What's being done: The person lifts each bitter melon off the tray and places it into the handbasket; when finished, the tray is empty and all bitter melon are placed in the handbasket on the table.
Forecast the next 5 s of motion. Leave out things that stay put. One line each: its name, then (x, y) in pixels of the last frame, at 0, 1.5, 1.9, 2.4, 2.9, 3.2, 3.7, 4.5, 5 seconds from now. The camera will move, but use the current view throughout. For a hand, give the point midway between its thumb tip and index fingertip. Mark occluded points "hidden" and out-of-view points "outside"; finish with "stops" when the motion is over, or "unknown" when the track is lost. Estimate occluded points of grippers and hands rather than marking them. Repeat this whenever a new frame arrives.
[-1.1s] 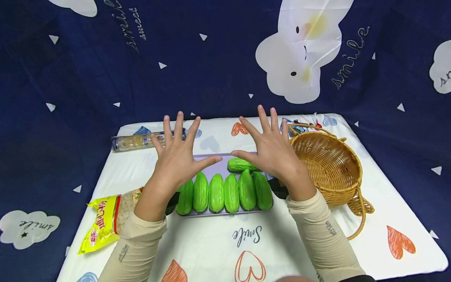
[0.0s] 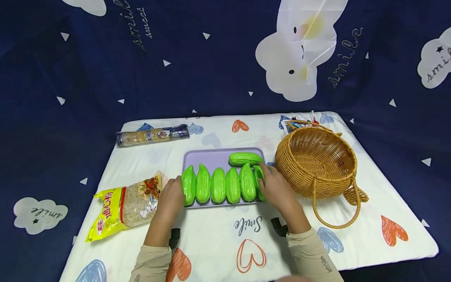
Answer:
green bitter melon: (259, 181) (284, 150) (302, 143) (300, 148) (294, 155) (301, 160) stops
green bitter melon: (247, 183) (247, 183) (247, 183) (247, 183) (247, 183) (247, 183) (247, 183) (247, 182) (255, 173)
left hand: (173, 184) (172, 199) stops
right hand: (254, 170) (280, 155) (300, 146) (301, 149) (300, 148) (293, 150) (252, 179) (243, 185) (254, 179)

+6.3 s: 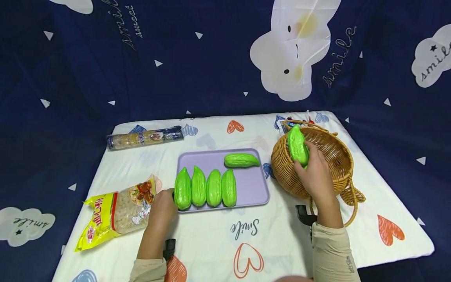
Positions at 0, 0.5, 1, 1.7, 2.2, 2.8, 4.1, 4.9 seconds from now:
green bitter melon: (297, 146) (306, 156) (316, 167) stops
green bitter melon: (229, 188) (229, 188) (229, 188) (229, 188) (229, 186) (248, 164) (296, 148) (291, 153)
right hand: (299, 151) (282, 155) (237, 185) (225, 190) (228, 189) (251, 170) (297, 152) (231, 175)

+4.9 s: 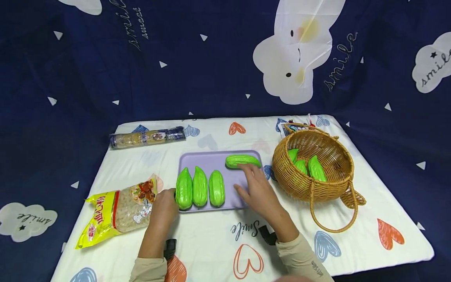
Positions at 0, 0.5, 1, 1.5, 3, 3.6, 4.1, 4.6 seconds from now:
green bitter melon: (217, 189) (216, 188) (216, 188) (225, 180) (298, 148) (299, 160) stops
right hand: (233, 175) (211, 194) (206, 196) (219, 187) (295, 153) (269, 156) (203, 185) (190, 200)

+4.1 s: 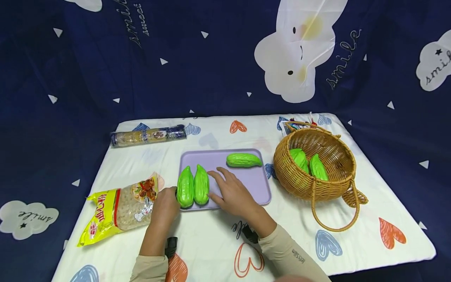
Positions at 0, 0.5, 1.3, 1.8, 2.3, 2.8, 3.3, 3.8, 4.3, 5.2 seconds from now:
green bitter melon: (202, 186) (201, 185) (204, 183) (256, 145) (309, 145) (308, 153) (313, 161) stops
green bitter melon: (185, 188) (185, 188) (185, 188) (185, 188) (185, 188) (185, 188) (185, 188) (185, 188) (184, 187) (268, 142)
right hand: (204, 183) (191, 199) (200, 192) (253, 159) (305, 154) (300, 153) (211, 175) (181, 200) (179, 198) (265, 152)

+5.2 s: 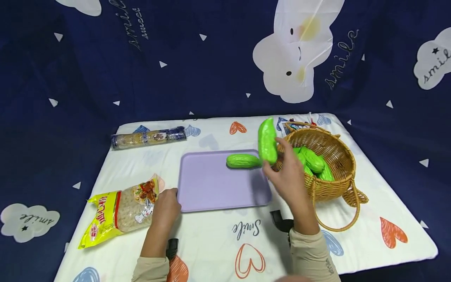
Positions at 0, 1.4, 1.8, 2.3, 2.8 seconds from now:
green bitter melon: (268, 142) (296, 155) stops
green bitter melon: (243, 161) (241, 161) (241, 162) (240, 156) (319, 139)
right hand: (265, 152) (237, 164) (239, 164) (243, 157) (314, 142)

